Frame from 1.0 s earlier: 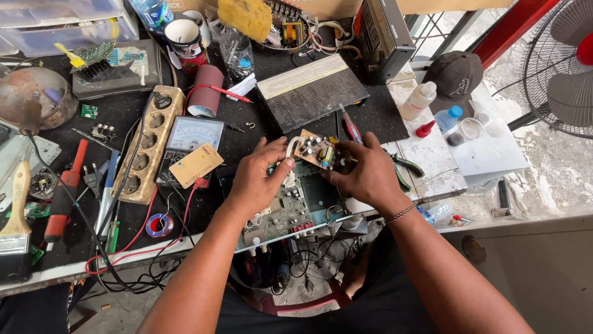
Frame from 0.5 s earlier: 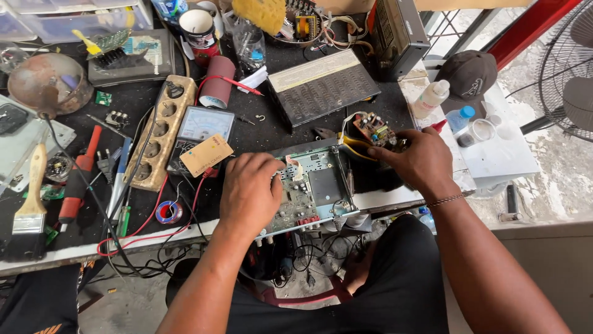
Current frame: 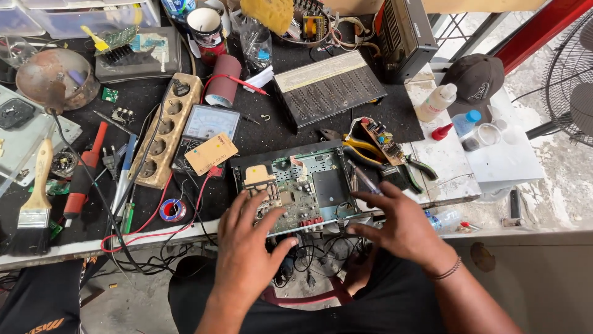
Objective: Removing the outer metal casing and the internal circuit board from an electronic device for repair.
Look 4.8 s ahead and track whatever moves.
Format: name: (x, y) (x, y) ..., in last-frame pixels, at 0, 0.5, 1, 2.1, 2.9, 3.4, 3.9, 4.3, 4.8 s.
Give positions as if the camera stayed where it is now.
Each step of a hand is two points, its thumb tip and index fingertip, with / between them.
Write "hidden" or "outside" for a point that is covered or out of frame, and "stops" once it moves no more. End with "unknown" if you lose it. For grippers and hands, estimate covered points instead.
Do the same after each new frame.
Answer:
clear-handled tester screwdriver: (366, 180) (366, 188) (361, 208) (323, 220) (374, 173) (385, 169) (368, 172) (376, 175) (356, 182)
tiny blue electronic component: hidden hidden hidden hidden hidden hidden (332, 204) (342, 212) (338, 219)
left hand: (294, 241)/(281, 209) (281, 240)/(286, 231) (266, 220)/(275, 213) (246, 197)/(251, 189) (298, 171)/(295, 163) (309, 172)/(310, 160) (327, 207)/(327, 198) (335, 221)/(335, 204) (335, 226)/(331, 211)
right hand: (349, 233)/(353, 194) (354, 229)/(353, 216) (344, 253)/(346, 237) (300, 260)/(304, 236) (349, 200)/(358, 187) (356, 203)/(366, 184) (338, 215)/(341, 198) (347, 220)/(347, 206) (350, 220)/(338, 215)

